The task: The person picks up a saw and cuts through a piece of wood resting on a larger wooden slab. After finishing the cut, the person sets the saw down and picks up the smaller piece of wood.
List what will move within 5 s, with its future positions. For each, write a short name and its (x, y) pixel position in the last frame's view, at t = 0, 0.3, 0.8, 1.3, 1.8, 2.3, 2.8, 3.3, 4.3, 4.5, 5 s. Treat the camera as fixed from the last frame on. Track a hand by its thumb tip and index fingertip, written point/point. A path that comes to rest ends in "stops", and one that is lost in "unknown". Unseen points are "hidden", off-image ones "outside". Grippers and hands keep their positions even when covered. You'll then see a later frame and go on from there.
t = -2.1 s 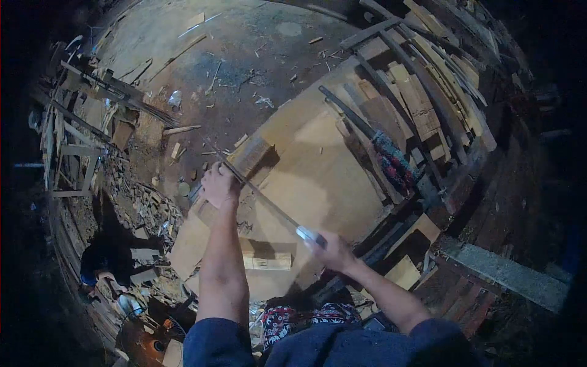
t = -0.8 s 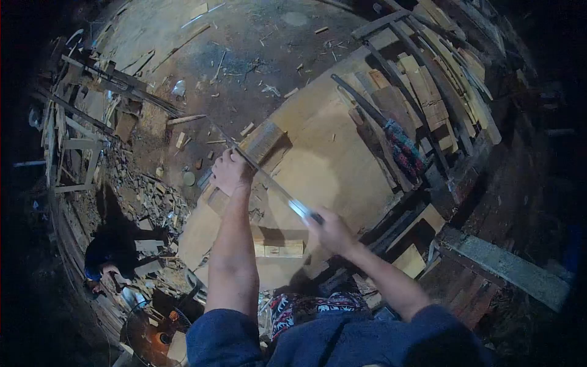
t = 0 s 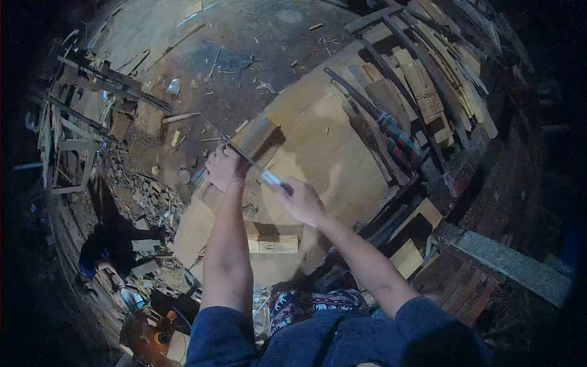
hand saw with silver and black handle: (246, 158) (244, 158) (267, 179) (241, 157) (266, 177) (279, 186) (290, 197) (288, 197) (268, 178) (267, 179) (252, 177)
long brown wooden block: (241, 152) (241, 153) (242, 155) (242, 155) (243, 157) (243, 155) (244, 153) (242, 153) (241, 157) (238, 158) (227, 161)
left hand: (228, 150)/(223, 146) (227, 150)/(222, 146) (224, 149)/(221, 146) (226, 151)/(222, 149) (225, 150)/(221, 147) (225, 151)/(222, 149) (226, 150)/(222, 148) (227, 150)/(223, 148) (238, 165)/(225, 154) (240, 176)/(225, 160) (229, 175)/(218, 162)
right hand: (277, 194)/(286, 191) (270, 195)/(283, 195) (302, 222)/(307, 218) (274, 195)/(281, 194) (298, 216)/(306, 215) (318, 233)/(322, 227) (336, 246)/(335, 236) (327, 236)/(328, 229) (312, 227)/(317, 218) (307, 232)/(316, 220) (297, 231)/(302, 219)

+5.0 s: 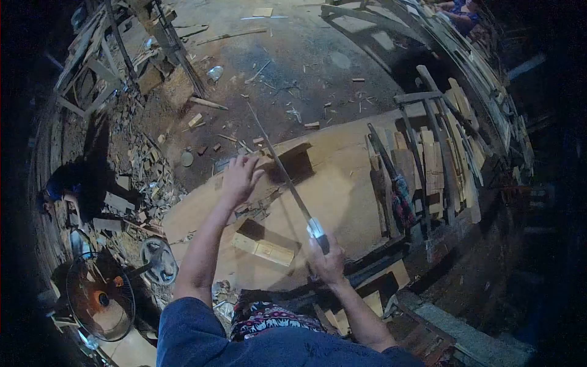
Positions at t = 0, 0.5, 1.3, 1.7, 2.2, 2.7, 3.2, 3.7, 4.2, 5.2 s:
hand saw with silver and black handle: (290, 183) (291, 179) (290, 186) (288, 182) (282, 171) (282, 164) (279, 159) (281, 161) (285, 169) (297, 188)
left hand: (262, 174)/(256, 159) (261, 176)/(254, 156) (258, 148)/(251, 151) stops
right hand: (312, 241)/(317, 234) (320, 239)/(325, 231) (314, 247)/(321, 240) (307, 241)/(316, 234) (301, 227)/(310, 220) (300, 218)/(307, 213) (298, 210)/(304, 206) (300, 214)/(309, 212) (303, 219)/(310, 216) (320, 244)/(326, 237)

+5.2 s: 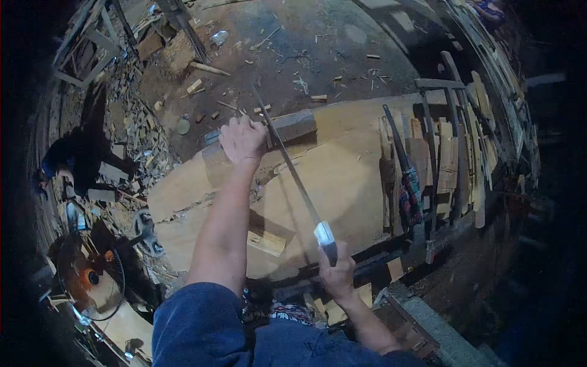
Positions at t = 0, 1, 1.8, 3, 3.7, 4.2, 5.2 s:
hand saw with silver and black handle: (294, 174) (291, 167) (289, 165) (270, 134) (286, 167) (288, 167) (284, 156)
right hand: (315, 243)/(323, 236) (308, 228)/(317, 221) (306, 228)/(315, 221) (278, 179)/(286, 170) (303, 222)/(314, 210) (307, 234)/(317, 229) (302, 224)/(312, 216)

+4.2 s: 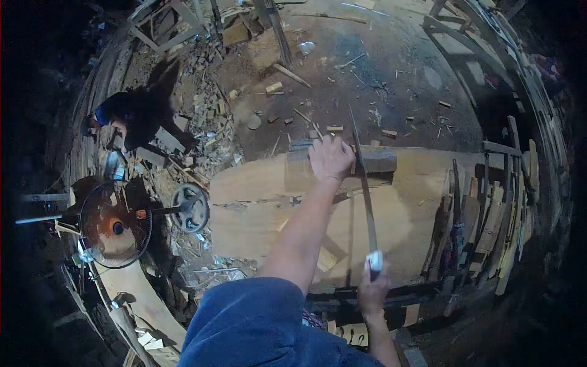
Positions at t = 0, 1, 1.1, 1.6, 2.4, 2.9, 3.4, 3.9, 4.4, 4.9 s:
hand saw with silver and black handle: (366, 195) (363, 183) (361, 164) (362, 162) (364, 175) (361, 161) (371, 200) (368, 190) (368, 182) (365, 168)
right hand: (364, 259)/(373, 256) (361, 248)/(371, 243) (360, 228)/(369, 223) (362, 218)/(369, 217) (362, 232)/(372, 226) (364, 212)/(373, 209) (373, 263)/(382, 259) (373, 253)/(381, 248) (373, 245)/(380, 243) (370, 225)/(377, 223)

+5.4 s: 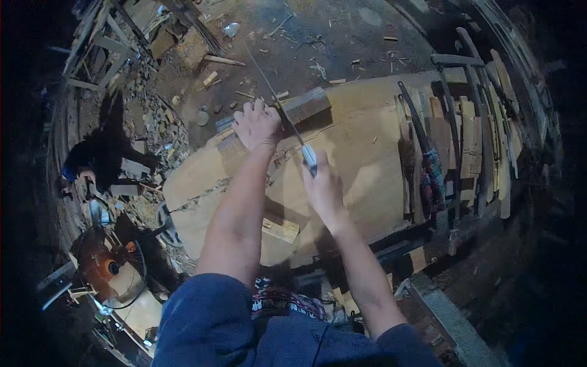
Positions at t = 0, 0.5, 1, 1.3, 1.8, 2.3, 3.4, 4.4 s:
hand saw with silver and black handle: (285, 114) (282, 111) (283, 114) (306, 148) (301, 141) (296, 134) (284, 113) (283, 114)
right hand: (308, 172)/(319, 169) (306, 168)/(316, 163) (309, 171)/(318, 168) (331, 212)/(340, 206) (326, 204)/(336, 199) (322, 196)/(332, 190) (306, 166)/(315, 161) (307, 168)/(319, 163)

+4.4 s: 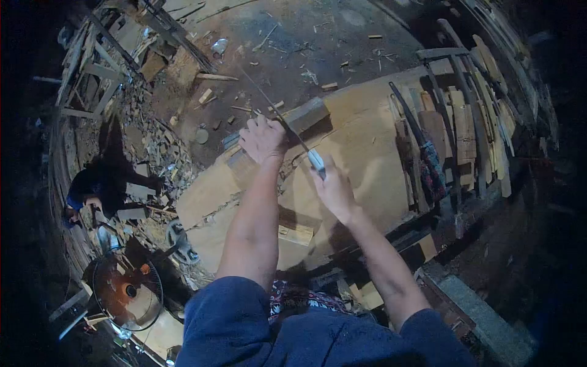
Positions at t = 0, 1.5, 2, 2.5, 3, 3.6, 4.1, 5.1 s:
hand saw with silver and black handle: (287, 127) (293, 133) (283, 130) (286, 135) (295, 148) (297, 147) (295, 146) (277, 125)
right hand: (315, 173)/(326, 168) (313, 179)/(318, 172) (306, 176)/(314, 163) (318, 189)/(328, 183) (327, 206)/(336, 199) (325, 201)/(334, 197) (328, 205)/(338, 201) (308, 173)/(318, 170)

